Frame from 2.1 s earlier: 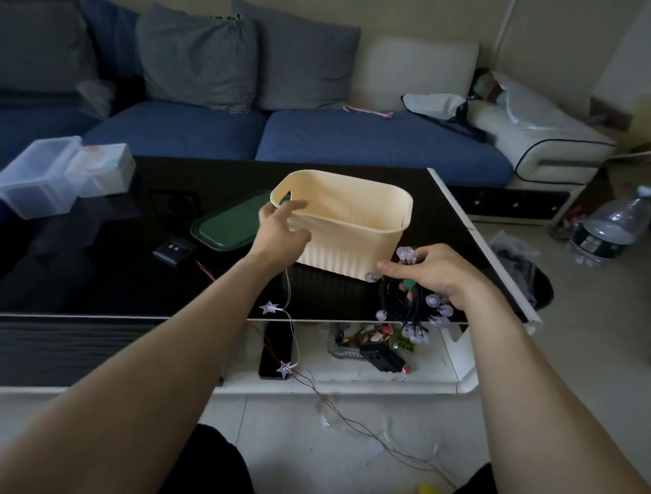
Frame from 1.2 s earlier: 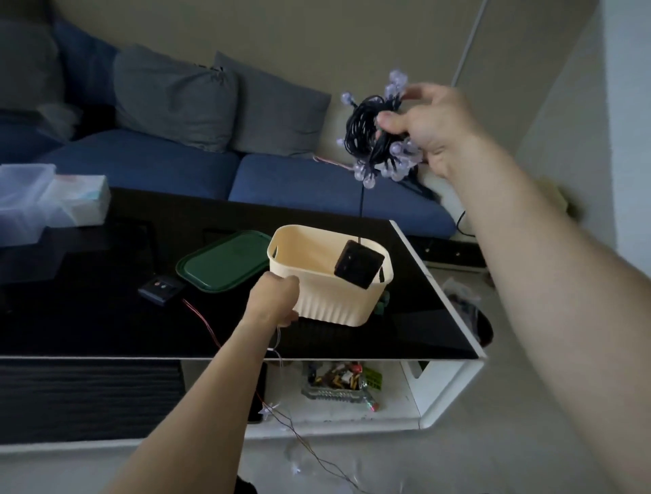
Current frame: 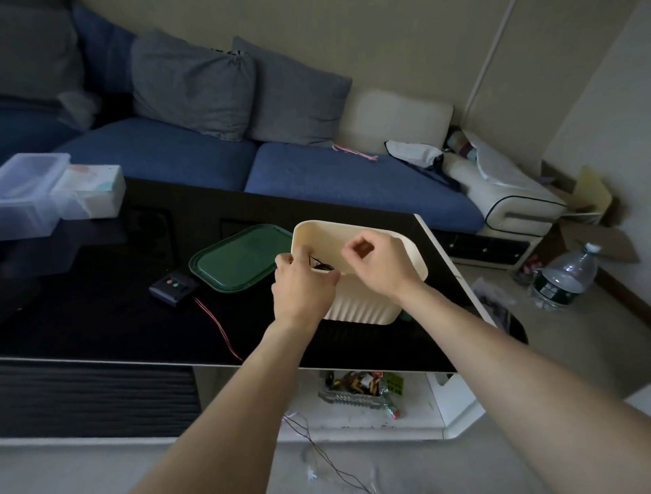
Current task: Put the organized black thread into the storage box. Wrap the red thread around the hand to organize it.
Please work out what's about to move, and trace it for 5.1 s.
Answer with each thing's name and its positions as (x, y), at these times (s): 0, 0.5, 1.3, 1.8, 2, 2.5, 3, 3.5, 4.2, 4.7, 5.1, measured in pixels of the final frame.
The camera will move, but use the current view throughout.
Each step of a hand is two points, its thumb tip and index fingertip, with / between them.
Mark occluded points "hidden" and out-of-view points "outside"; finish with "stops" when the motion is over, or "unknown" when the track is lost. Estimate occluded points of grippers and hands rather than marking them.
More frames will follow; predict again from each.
red string lights with yellow gourds and solar panel: (218, 325) (211, 318) (259, 329) (359, 310) (384, 337) (375, 321) (369, 371) (410, 385) (405, 375) (397, 367) (400, 355)
left hand: (335, 269)/(312, 255) (245, 357)/(258, 335) (249, 313)/(239, 325) (325, 298)/(313, 315) (351, 354)/(332, 381) (334, 317)/(339, 324) (363, 332)/(381, 341) (401, 370)/(408, 408) (393, 345)/(376, 367) (390, 326)/(420, 347) (375, 309)/(404, 320)
right hand: (346, 252)/(347, 255) (339, 346)/(335, 343) (329, 364)/(324, 352) (375, 285)/(376, 316) (414, 286)/(426, 305) (425, 325)/(435, 345) (359, 408)/(359, 433) (380, 393)/(393, 378) (398, 362)/(386, 358) (394, 329)/(387, 341) (392, 356)/(387, 375)

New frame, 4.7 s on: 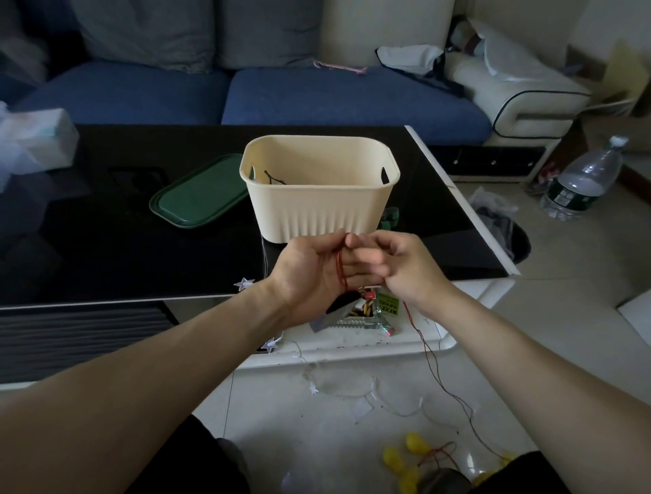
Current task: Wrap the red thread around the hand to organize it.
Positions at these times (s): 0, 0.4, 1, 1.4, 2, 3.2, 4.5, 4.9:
red string lights with yellow gourds and solar panel: (341, 270) (349, 258) (320, 265) (323, 292) (320, 291) (333, 275) (349, 295) (353, 292)
left hand: (347, 234)/(377, 251) (329, 216)/(361, 225) (337, 247)/(353, 252) (361, 262)/(373, 293) (348, 258)/(365, 293) (338, 233)/(359, 238) (348, 270)/(329, 273) (343, 262)/(339, 276)
right hand: (356, 239)/(347, 251) (359, 269)/(355, 288) (330, 297)/(317, 292) (327, 296)/(335, 289) (317, 290)/(322, 298) (351, 321)/(350, 335) (348, 279)/(332, 273) (353, 269)/(342, 274)

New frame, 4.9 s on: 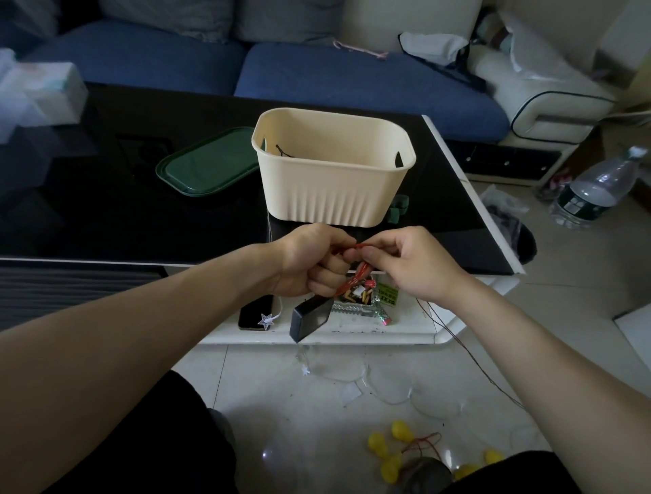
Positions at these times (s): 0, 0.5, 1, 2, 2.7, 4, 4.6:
red string lights with yellow gourds and solar panel: (357, 273) (343, 269) (340, 228) (338, 288) (344, 266) (337, 294) (343, 266)
left hand: (350, 243)/(345, 255) (348, 254)/(358, 271) (330, 213)/(332, 211) (367, 266)/(359, 296) (336, 259)/(321, 281) (379, 242)/(390, 294) (357, 240)/(376, 253)
right hand: (359, 250)/(348, 254) (364, 250)/(354, 257) (381, 225)/(376, 248) (331, 305)/(345, 312) (401, 284)/(397, 308) (341, 267)/(345, 285) (380, 254)/(377, 271)

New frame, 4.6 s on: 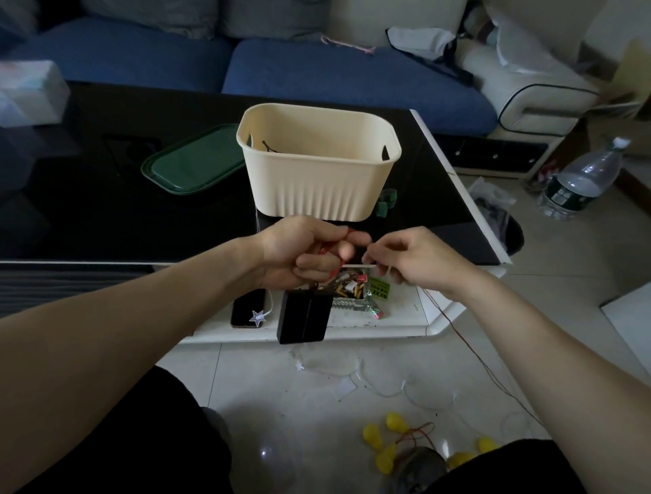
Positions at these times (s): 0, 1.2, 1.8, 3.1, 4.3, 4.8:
red string lights with yellow gourds and solar panel: (331, 260) (332, 276) (343, 285) (328, 238) (324, 275) (322, 272)
left hand: (344, 234)/(363, 246) (363, 219)/(380, 277) (352, 260)/(352, 284) (350, 199)/(364, 223) (347, 257)/(348, 297) (342, 252)/(331, 277)
right hand: (367, 247)/(365, 264) (343, 252)/(347, 267) (355, 264)/(351, 262) (323, 308)/(337, 333) (340, 268)/(342, 263) (353, 245)/(358, 246)

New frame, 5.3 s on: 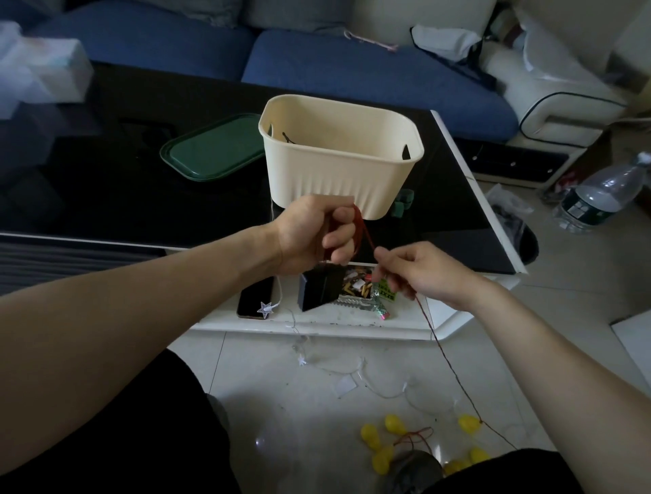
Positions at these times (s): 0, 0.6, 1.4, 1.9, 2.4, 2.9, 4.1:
red string lights with yellow gourds and solar panel: (356, 231) (336, 241) (342, 271) (356, 263) (332, 230) (335, 287) (332, 269)
left hand: (353, 204)/(337, 219) (350, 191)/(370, 227) (377, 252)/(370, 304) (365, 232)/(355, 240) (333, 198)/(358, 208) (367, 233)/(383, 273) (350, 228)/(364, 278)
right hand: (374, 248)/(375, 282) (327, 303)/(339, 324) (367, 272)/(363, 259) (376, 237)/(370, 256) (351, 278)/(342, 294) (336, 260)/(338, 261) (339, 269)/(358, 282)

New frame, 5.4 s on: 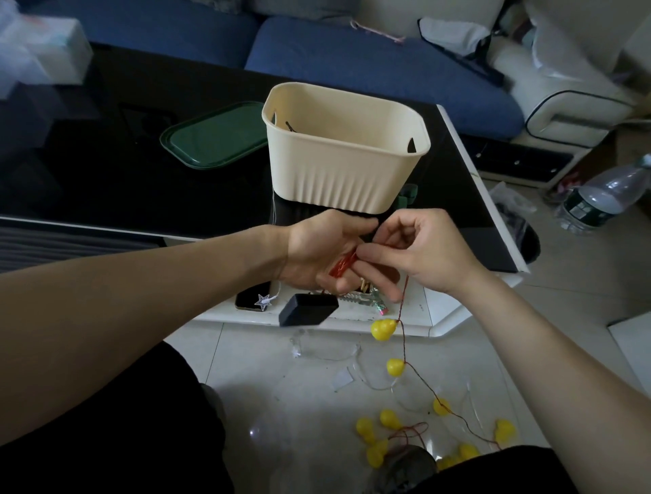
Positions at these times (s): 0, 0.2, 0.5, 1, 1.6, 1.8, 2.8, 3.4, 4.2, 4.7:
red string lights with yellow gourds and solar panel: (344, 265) (343, 263) (355, 229) (331, 221) (347, 295) (354, 284) (304, 220) (336, 264) (330, 280) (335, 271)
left hand: (380, 225)/(391, 279) (379, 239)/(389, 293) (361, 191)/(359, 207) (351, 167)/(358, 207) (367, 274)/(316, 294) (357, 272)/(309, 283) (316, 176)/(338, 198) (367, 225)/(379, 274) (346, 255)/(339, 275) (362, 241)/(351, 271)
right hand: (359, 253)/(374, 244) (362, 254)/(372, 266) (378, 234)/(378, 281) (323, 279)/(336, 311) (354, 305)/(352, 283) (356, 289)/(364, 282) (315, 278)/(326, 286) (333, 271)/(356, 259) (342, 260)/(343, 261) (354, 247)/(351, 247)

